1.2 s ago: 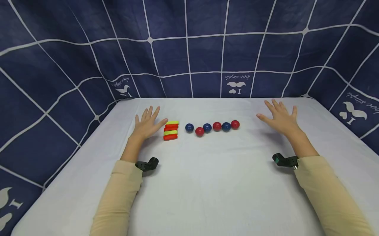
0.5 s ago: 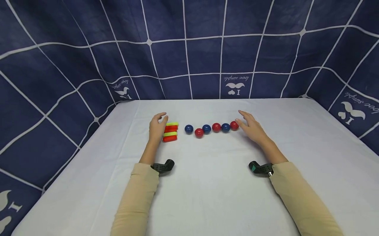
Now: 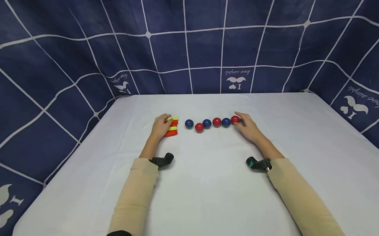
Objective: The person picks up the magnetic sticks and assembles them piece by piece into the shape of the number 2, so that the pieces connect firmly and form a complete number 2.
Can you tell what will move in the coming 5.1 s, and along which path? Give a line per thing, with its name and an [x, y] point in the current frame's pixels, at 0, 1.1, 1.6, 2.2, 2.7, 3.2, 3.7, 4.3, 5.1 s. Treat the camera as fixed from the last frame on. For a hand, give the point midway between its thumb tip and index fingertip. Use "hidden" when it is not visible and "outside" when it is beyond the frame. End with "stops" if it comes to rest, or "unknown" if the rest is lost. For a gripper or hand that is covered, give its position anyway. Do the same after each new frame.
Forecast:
yellow-green magnetic stick: [172, 119] [169, 113] [215, 123] [217, 132] stops
red magnetic ball: [235, 120] [237, 120] [237, 120] [239, 123] [229, 130] [228, 133] stops
left hand: [168, 117] [166, 113] [212, 124] [216, 133] [214, 132] [214, 133] [215, 134] [215, 133] [187, 119]
right hand: [234, 117] [234, 119] [236, 118] [238, 120] [226, 130] [224, 133] stops

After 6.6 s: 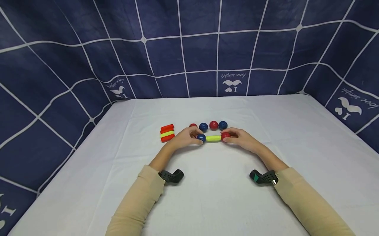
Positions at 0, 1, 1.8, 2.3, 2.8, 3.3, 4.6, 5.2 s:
red magnetic stick: [167, 127] [167, 127] [167, 127] [169, 127] [168, 127] [163, 119] [224, 151] [226, 148]
left hand: [202, 139] [200, 139] [172, 120] [164, 125] [163, 126] [159, 116] [224, 152] [227, 148]

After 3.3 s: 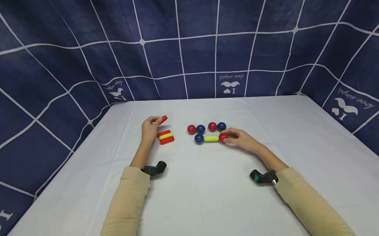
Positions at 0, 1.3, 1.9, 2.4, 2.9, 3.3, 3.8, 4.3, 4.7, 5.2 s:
red magnetic stick: [162, 121] [223, 151] [225, 149] stops
red magnetic ball: [191, 129] [191, 129] [191, 129] [191, 129] [191, 129] [191, 129] [192, 129] [198, 124] [217, 144] [223, 158]
left hand: [158, 118] [223, 153] [226, 149] [223, 149] [195, 121] [191, 125] [192, 128] [198, 123] [218, 143] [222, 157]

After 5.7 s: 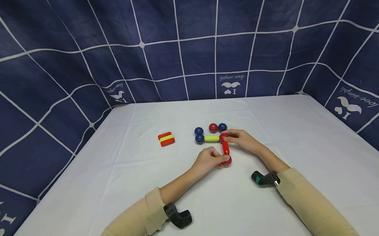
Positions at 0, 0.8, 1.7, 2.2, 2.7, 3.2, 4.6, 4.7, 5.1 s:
red magnetic stick: [165, 134] [165, 134] [165, 134] [165, 135] [163, 132] [183, 127] [216, 160] stops
left hand: [224, 160] [226, 160] [164, 126] [163, 134] [162, 132] [184, 128] [217, 164] [218, 164] [218, 160]

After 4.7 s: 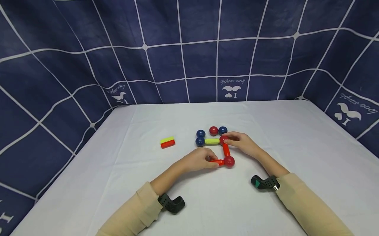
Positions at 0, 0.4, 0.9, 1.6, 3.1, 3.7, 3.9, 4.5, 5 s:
red magnetic stick: [226, 150] [226, 150] [226, 150] [226, 150] [226, 150] [226, 150] [226, 150] [225, 146] [227, 142]
blue magnetic ball: [201, 134] [201, 134] [201, 134] [200, 133] [202, 164] [201, 162] [201, 162] [201, 160] [203, 156]
left hand: [218, 167] [218, 162] [197, 133] [200, 132] [209, 168] [209, 167] [208, 166] [207, 162] [189, 140]
right hand: [222, 139] [222, 139] [221, 139] [222, 139] [221, 139] [223, 137] [221, 153] [219, 163] [220, 158]

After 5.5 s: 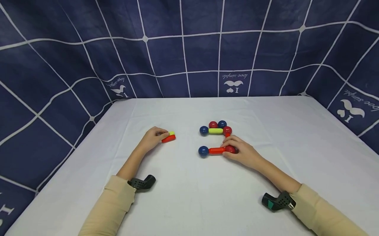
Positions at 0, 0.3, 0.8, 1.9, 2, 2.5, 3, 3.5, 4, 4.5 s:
yellow-green magnetic stick: [169, 134] [166, 135] [169, 124] [204, 168] stops
left hand: [165, 134] [164, 135] [168, 124] [203, 166] [204, 165] [202, 164] [203, 150] [206, 153] stops
right hand: [220, 152] [221, 152] [220, 152] [220, 153] [220, 153] [221, 153] [220, 153] [221, 149] [229, 123] [223, 122]

